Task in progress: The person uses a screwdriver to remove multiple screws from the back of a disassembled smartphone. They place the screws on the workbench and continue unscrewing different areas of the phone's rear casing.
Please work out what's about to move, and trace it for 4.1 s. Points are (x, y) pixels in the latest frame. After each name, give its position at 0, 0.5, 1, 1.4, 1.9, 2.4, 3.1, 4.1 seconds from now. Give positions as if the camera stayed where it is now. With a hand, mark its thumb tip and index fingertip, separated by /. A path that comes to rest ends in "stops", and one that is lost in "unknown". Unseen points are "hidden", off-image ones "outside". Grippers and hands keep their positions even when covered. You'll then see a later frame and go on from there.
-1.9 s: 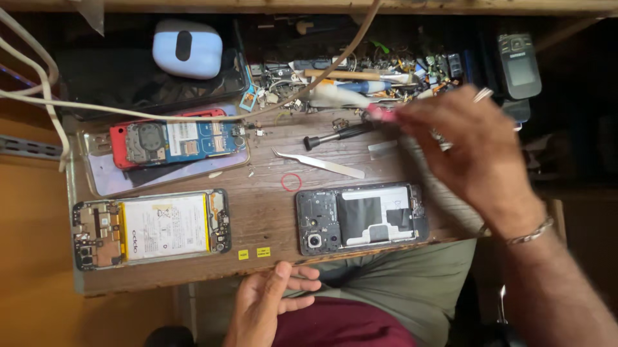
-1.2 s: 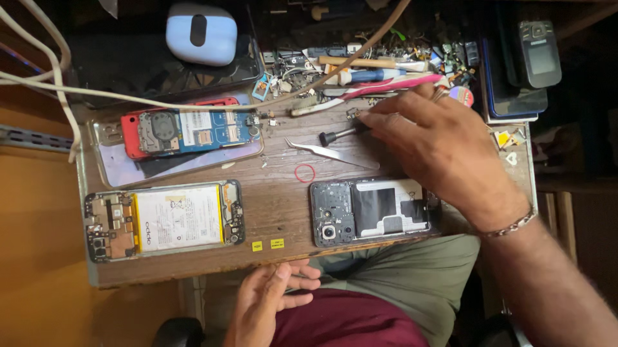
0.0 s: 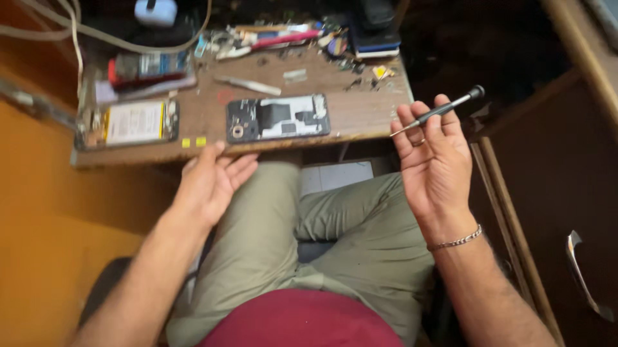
black precision screwdriver: (437, 112) (436, 101) (441, 40) (400, 54) (346, 77) (372, 84) (386, 70) (372, 85)
left hand: (222, 141)/(234, 140) (207, 141)/(218, 146) (205, 152)/(216, 150) (207, 164)/(222, 162) (242, 224)/(258, 229) (249, 234)/(263, 234) (239, 211)/(260, 221) (239, 211)/(258, 216)
right hand: (438, 116)/(440, 100) (418, 102)/(428, 81) (401, 44)/(410, 35) (363, 40)/(367, 44) (333, 61)/(326, 39) (347, 61)/(350, 54) (363, 48)/(363, 42) (355, 61)/(353, 45)

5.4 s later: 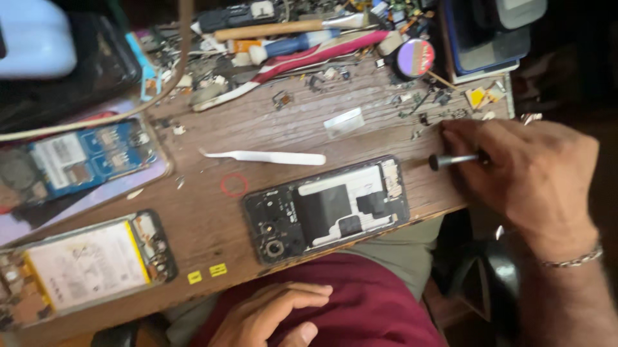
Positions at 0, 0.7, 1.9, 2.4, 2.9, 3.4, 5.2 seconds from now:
black precision screwdriver: (467, 159) (509, 146) (336, 211) (338, 214) (403, 173) (333, 190) hidden
left hand: (312, 329)/(318, 301) (290, 308)/(289, 277) (295, 285)/(299, 240) (292, 284)/(298, 239) stops
right hand: (451, 137)/(461, 133) (471, 132)/(482, 138) (314, 195)/(305, 180) (330, 197)/(304, 181) (374, 169)/(397, 139) (312, 183)/(359, 163) (269, 199)/(261, 189)

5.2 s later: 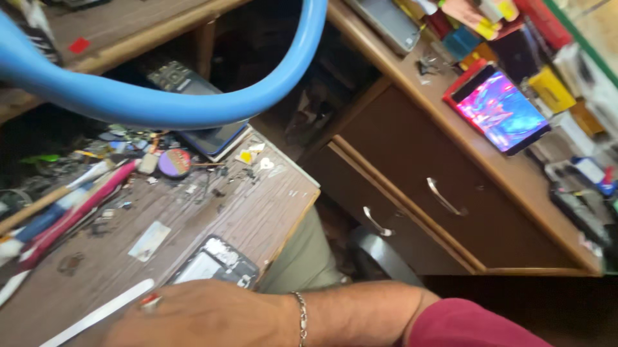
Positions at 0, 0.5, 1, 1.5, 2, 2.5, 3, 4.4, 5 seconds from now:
black precision screwdriver: hidden hidden hidden hidden (272, 167) (255, 165) (263, 150) (215, 310) (211, 310)
right hand: (155, 323)/(140, 322) outside outside/(126, 337) outside (248, 173)/(242, 162) (238, 166)/(243, 156) (256, 157)/(260, 147) (226, 299)/(181, 313) (226, 300)/(180, 300)

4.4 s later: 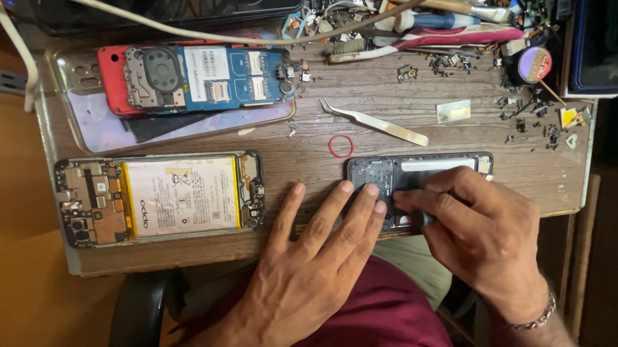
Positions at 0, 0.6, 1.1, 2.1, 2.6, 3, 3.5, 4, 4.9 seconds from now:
black precision screwdriver: (423, 218) (425, 215) (542, 188) (477, 215) (479, 219) (443, 224) (446, 227) hidden hidden
left hand: (358, 254)/(377, 208) (356, 255)/(376, 208) (362, 240)/(385, 195) (361, 239)/(381, 194) (361, 240)/(380, 195) (359, 244)/(374, 201) (353, 243)/(369, 205) (347, 246)/(365, 207) (349, 247)/(370, 205)
right hand: (430, 218)/(405, 194) (437, 220)/(417, 185) (529, 195)/(543, 182) (475, 217)/(563, 200) (468, 225)/(555, 197) (417, 241)/(471, 211) (400, 237)/(484, 214) (404, 249)/(436, 208) (402, 230)/(472, 237)

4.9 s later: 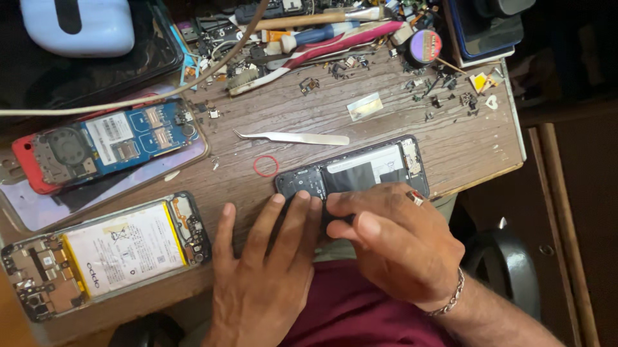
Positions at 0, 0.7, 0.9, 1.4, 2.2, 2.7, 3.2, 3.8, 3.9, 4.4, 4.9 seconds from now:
black precision screwdriver: hidden (516, 104) (510, 108) (478, 104) (508, 145) (483, 150) (402, 239) (379, 253) (379, 253) (462, 183) (418, 223)
left hand: (308, 250)/(313, 205) (306, 247)/(312, 205) (306, 246)/(312, 206) (306, 248)/(313, 205) (306, 246)/(314, 205) (308, 248)/(313, 211) (307, 258)/(314, 224) (304, 258)/(307, 223) (305, 259)/(308, 224) (310, 264)/(327, 230) (312, 259)/(328, 230)
right hand: (332, 222)/(359, 212) (487, 101)/(505, 103) (486, 101)/(498, 96) (466, 103)/(474, 91) (482, 136)/(483, 126) (461, 143)/(476, 142) (377, 212)/(390, 206) (353, 223)/(348, 210) (351, 227)/(343, 210) (467, 195)/(462, 155) (430, 224)/(502, 196)

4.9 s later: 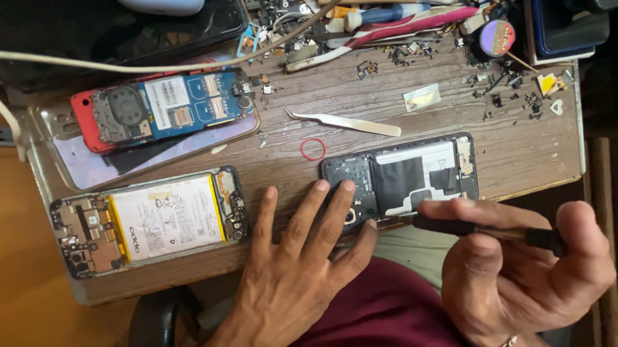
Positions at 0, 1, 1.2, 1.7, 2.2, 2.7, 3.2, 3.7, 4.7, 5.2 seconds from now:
black precision screwdriver: (473, 229) (459, 230) (459, 231) (455, 235) (452, 241) (450, 243) (451, 246) (431, 256) (408, 238) hidden
left hand: (347, 254)/(367, 226) (348, 254)/(368, 226) (347, 255)/(367, 225) (346, 256)/(366, 226) (346, 257)/(364, 226) (347, 257)/(364, 227) (347, 258)/(364, 228) (346, 258)/(364, 227) (343, 264)/(356, 225) (336, 267)/(350, 225)
right hand: (488, 232)/(581, 211) (466, 232)/(541, 214) (466, 234)/(542, 217) (458, 240)/(535, 218) (452, 246)/(532, 227) (454, 246)/(529, 224) (455, 248)/(531, 234) (398, 262)/(466, 245) (398, 251)/(436, 226) (380, 283)/(390, 257)

